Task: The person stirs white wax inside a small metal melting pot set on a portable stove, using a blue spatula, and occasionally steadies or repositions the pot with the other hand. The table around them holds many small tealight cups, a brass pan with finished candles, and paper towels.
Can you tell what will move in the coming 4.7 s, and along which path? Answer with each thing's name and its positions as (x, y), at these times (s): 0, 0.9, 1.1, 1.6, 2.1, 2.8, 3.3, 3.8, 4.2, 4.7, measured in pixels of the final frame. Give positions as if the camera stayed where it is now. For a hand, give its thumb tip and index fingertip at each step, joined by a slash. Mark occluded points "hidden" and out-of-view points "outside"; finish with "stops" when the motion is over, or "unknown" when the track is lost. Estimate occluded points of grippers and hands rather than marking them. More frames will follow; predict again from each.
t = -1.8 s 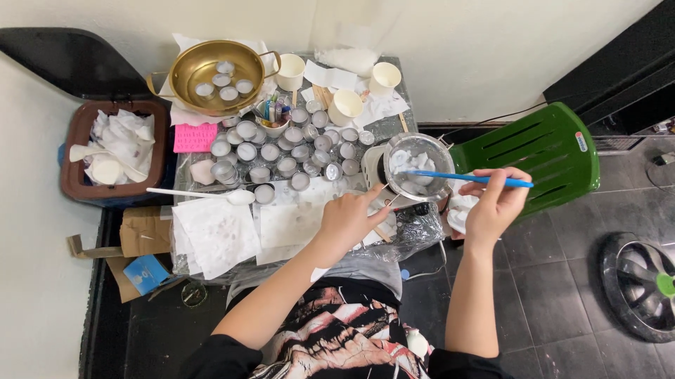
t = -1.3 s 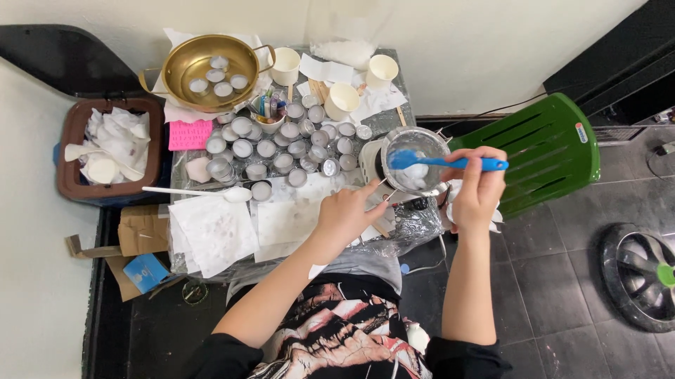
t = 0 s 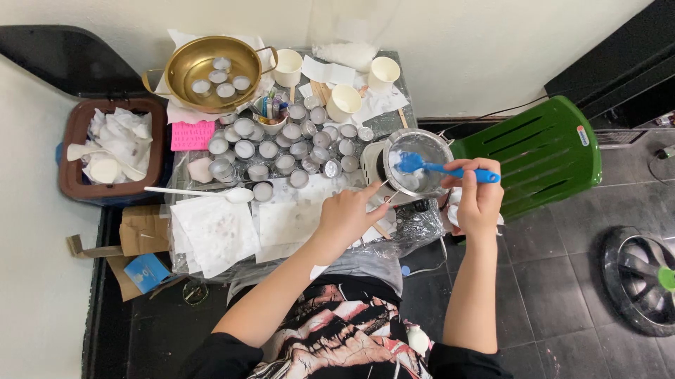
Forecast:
blue spatula: (445, 168) (463, 173) (446, 168) (467, 171) (454, 164) (458, 166) (454, 174) (465, 167) (455, 166) (460, 174)
right hand: (468, 169)/(467, 166) (491, 161)/(491, 164) (469, 166)/(469, 166) (495, 156)/(492, 158) (478, 159)/(476, 157) (481, 160)/(480, 160) (477, 164)/(475, 165) (489, 158)/(488, 159) (481, 161)/(479, 161) (489, 159)/(483, 162)

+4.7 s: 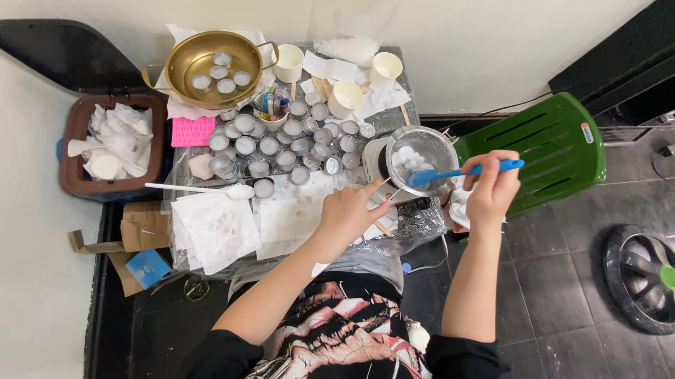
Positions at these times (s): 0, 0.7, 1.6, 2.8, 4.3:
blue spatula: (463, 172) (463, 173) (453, 163) (467, 164) (452, 156)
right hand: (492, 156)/(486, 160) (492, 157)/(488, 159) (476, 157)/(474, 156) (496, 144)/(493, 148) (474, 148)/(472, 147)

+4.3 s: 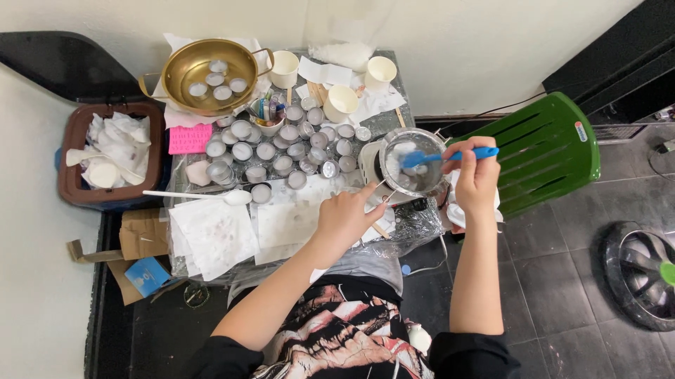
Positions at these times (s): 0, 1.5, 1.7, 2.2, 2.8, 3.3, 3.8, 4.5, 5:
blue spatula: (446, 157) (468, 163) (442, 164) (463, 159) (464, 162) (443, 163) (461, 162) (457, 187) (447, 206)
right hand: (468, 148)/(466, 148) (496, 144)/(491, 148) (470, 152)/(467, 152) (489, 144)/(484, 147) (491, 144)/(485, 148) (473, 151)/(466, 152) (488, 143)/(483, 147) (477, 209)/(481, 198) (458, 236)/(460, 232)

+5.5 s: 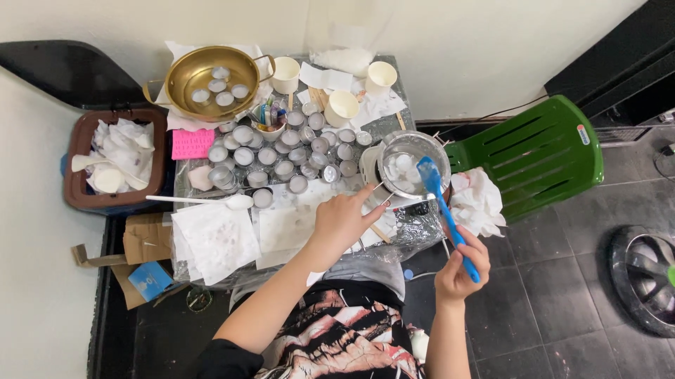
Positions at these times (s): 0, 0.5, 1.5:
blue spatula: (446, 215) (445, 216) (477, 205)
left hand: (385, 208)/(372, 187) (384, 210)/(372, 188) (281, 246)/(266, 222)
right hand: (459, 248)/(462, 243) (456, 251)/(461, 245) (520, 240)/(499, 227)

